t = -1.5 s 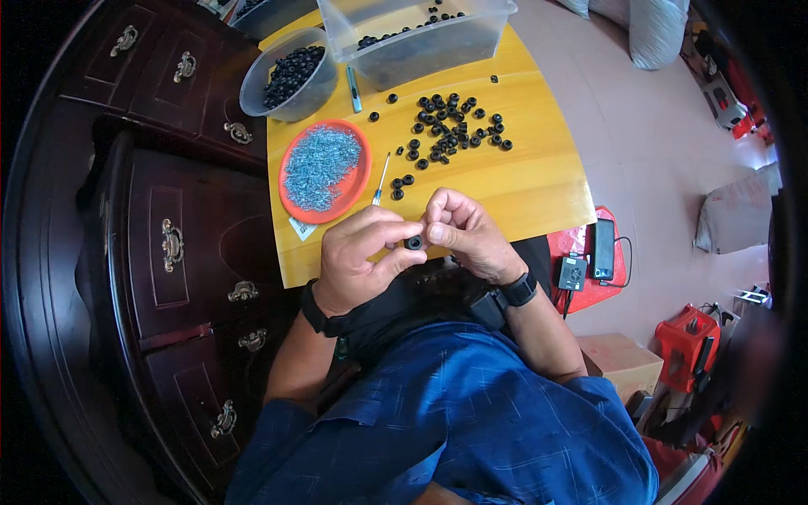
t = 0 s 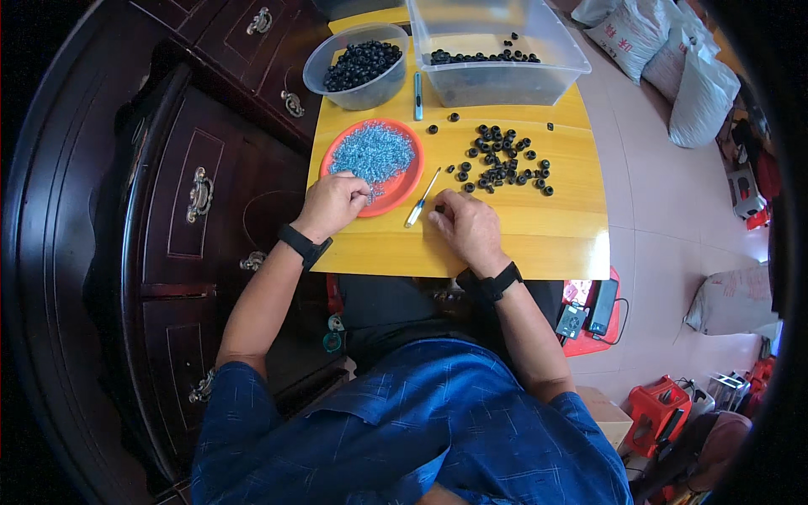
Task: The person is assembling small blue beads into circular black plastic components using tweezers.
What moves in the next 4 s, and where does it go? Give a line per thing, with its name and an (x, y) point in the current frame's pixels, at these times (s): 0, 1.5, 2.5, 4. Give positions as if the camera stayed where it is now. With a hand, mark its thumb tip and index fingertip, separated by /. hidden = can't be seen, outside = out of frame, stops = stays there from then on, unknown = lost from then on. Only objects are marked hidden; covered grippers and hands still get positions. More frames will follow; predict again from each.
round black plastic component: (439, 208) (460, 228) hidden (474, 232)
left hand: (362, 195)/(364, 193) (441, 210)/(443, 200) (458, 233)/(456, 238) (453, 233)/(455, 226)
right hand: (435, 215)/(443, 208) (472, 214)/(456, 220) (467, 227)/(465, 234) (485, 234)/(474, 221)

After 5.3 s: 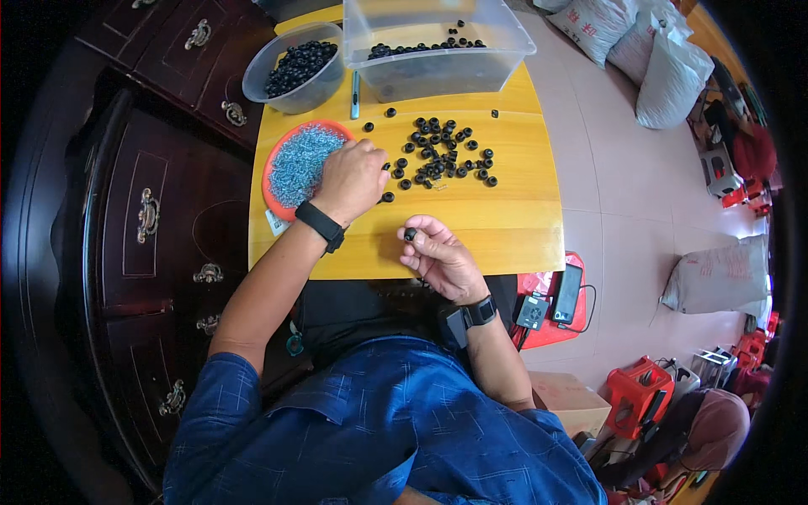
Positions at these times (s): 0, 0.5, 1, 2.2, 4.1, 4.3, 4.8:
round black plastic component: (409, 234) (417, 227) (404, 229) (390, 257) (385, 274) (379, 268) (369, 278)
small black plastic plug: (385, 167) (379, 173) (381, 237) hidden hidden hidden hidden
left hand: (383, 172)/(380, 163) (381, 177)/(378, 172) (383, 240)/(381, 231) (391, 273)/(394, 245) (392, 291)/(387, 266) (386, 280)/(380, 263) (377, 291)/(369, 267)
right hand: (422, 237)/(410, 221) (429, 231)/(414, 217) (419, 230)/(405, 221) (405, 249)/(398, 240) (397, 270)/(405, 261) (388, 270)/(398, 262) (379, 274)/(385, 263)

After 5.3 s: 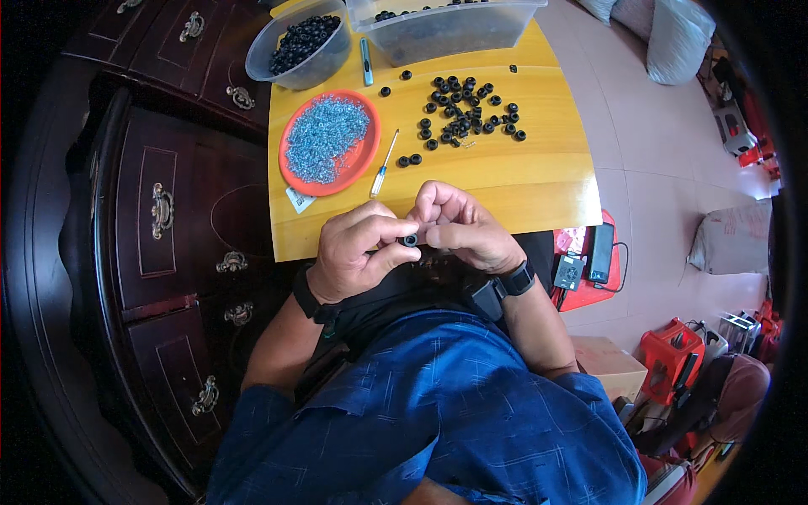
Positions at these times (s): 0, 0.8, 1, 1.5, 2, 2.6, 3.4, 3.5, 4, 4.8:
round black plastic component: (410, 240) (409, 240) (411, 246) (412, 250) (389, 210) hidden hidden hidden hidden hidden
round black plastic component: (415, 159) (415, 159) (415, 159) (415, 159) (415, 159) (413, 160) (506, 176) (507, 177) (496, 175) (436, 210)
left hand: (419, 251)/(411, 229) (419, 252)/(408, 227) (421, 257)/(411, 235) (418, 263)/(413, 240) (389, 217)/(389, 201) (333, 165)/(335, 159) (467, 156)/(467, 148) (468, 155)/(467, 147) (459, 177)/(455, 174) (426, 212)/(425, 203)
right hand: (422, 235)/(425, 221) (419, 232)/(428, 222) (421, 242)/(430, 225) (421, 247)/(429, 229) (408, 214)/(422, 211) (416, 168)/(421, 159) (511, 172)/(494, 164) (514, 171)/(495, 163) (501, 180)/(494, 165) (443, 208)/(429, 193)

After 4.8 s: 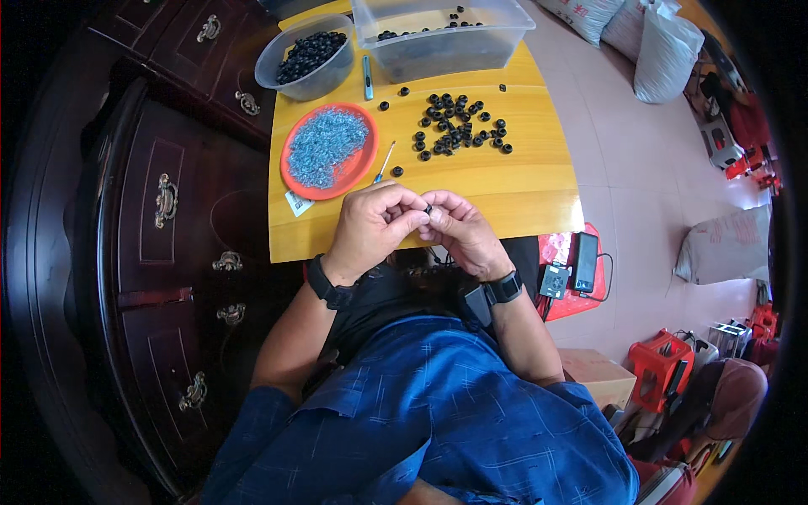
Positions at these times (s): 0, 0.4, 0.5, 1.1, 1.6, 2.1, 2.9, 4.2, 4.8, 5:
round black plastic component: (428, 211) (422, 208) (421, 207) (418, 209) (424, 222) (431, 206) (471, 194) (418, 206) (421, 215) (420, 214)
small black plastic plug: (448, 153) (448, 153) (448, 153) (448, 153) (448, 153) (448, 153) hidden (409, 206) (414, 216) (413, 216)
left hand: (419, 215)/(418, 206) (417, 218)/(412, 204) (415, 218)/(415, 204) (416, 215)/(410, 203) (417, 225)/(417, 216) (398, 182)/(391, 166) (442, 168)/(443, 156) (411, 213)/(407, 202) (412, 227)/(410, 217) (411, 227)/(409, 215)
right hand: (434, 212)/(422, 198) (427, 215)/(420, 200) (425, 215)/(420, 199) (424, 214)/(422, 198) (434, 208)/(417, 221) (444, 203)/(427, 203) (482, 192)/(465, 191) (433, 204)/(419, 199) (434, 211)/(421, 206) (433, 212)/(419, 207)

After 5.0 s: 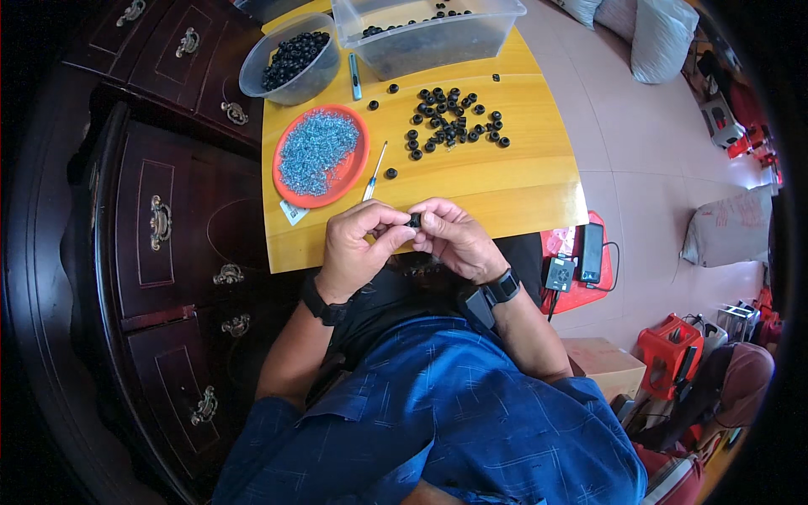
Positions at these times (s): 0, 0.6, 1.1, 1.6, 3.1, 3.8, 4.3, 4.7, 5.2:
round black plastic component: (415, 220) (413, 214) (412, 219) (412, 222) (400, 250) (398, 239) hidden hidden hidden
round black plastic component: (391, 173) (391, 173) (391, 173) (391, 173) (391, 173) (391, 173) (391, 173) (395, 173) (490, 182)
left hand: (407, 232)/(405, 220) (402, 223)/(400, 213) (404, 222)/(401, 213) (401, 230)/(399, 220) (408, 263)/(404, 241) (400, 251)/(404, 236) (301, 130)/(300, 107) (361, 215)/(364, 211) (445, 163)/(440, 158)
right hand: (429, 214)/(415, 210) (432, 214)/(417, 204) (428, 213)/(419, 207) (426, 217)/(415, 212) (412, 241)/(417, 238) (405, 242)/(415, 238) (412, 192)/(417, 187) (391, 180)/(401, 171) (493, 181)/(490, 175)

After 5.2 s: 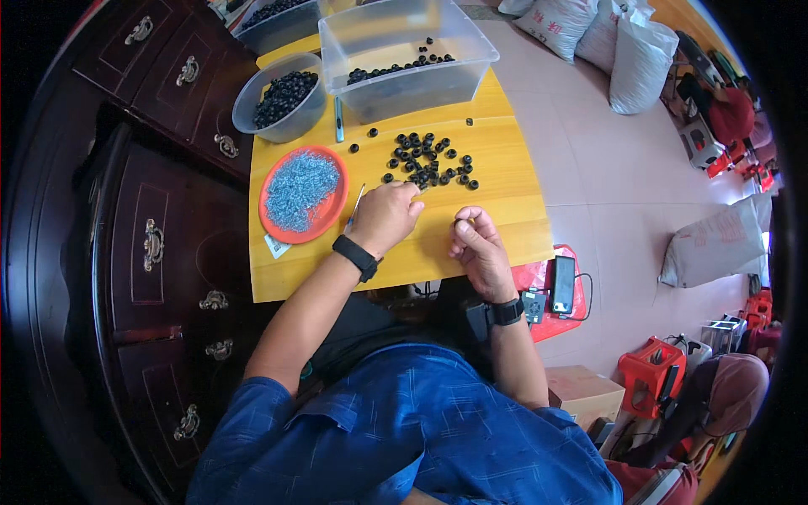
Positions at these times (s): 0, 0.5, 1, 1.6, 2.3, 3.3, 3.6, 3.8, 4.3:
round black plastic component: (458, 223) (463, 217) (459, 219) (416, 234) (412, 245) (427, 237) (441, 234) (468, 217) (459, 218)
left hand: (420, 204)/(415, 199) (424, 192)/(416, 194) (429, 204)/(423, 204) (396, 238)/(396, 232) (411, 245)/(408, 242) (420, 245)/(417, 234) (431, 234)/(430, 224) (425, 200)/(424, 191) (427, 207)/(426, 204)
right hand: (463, 221)/(460, 216) (471, 212)/(460, 208) (471, 212)/(455, 206) (432, 228)/(418, 221) (426, 241)/(415, 233) (434, 235)/(426, 227) (450, 234)/(438, 224) (476, 221)/(461, 209) (470, 221)/(458, 210)

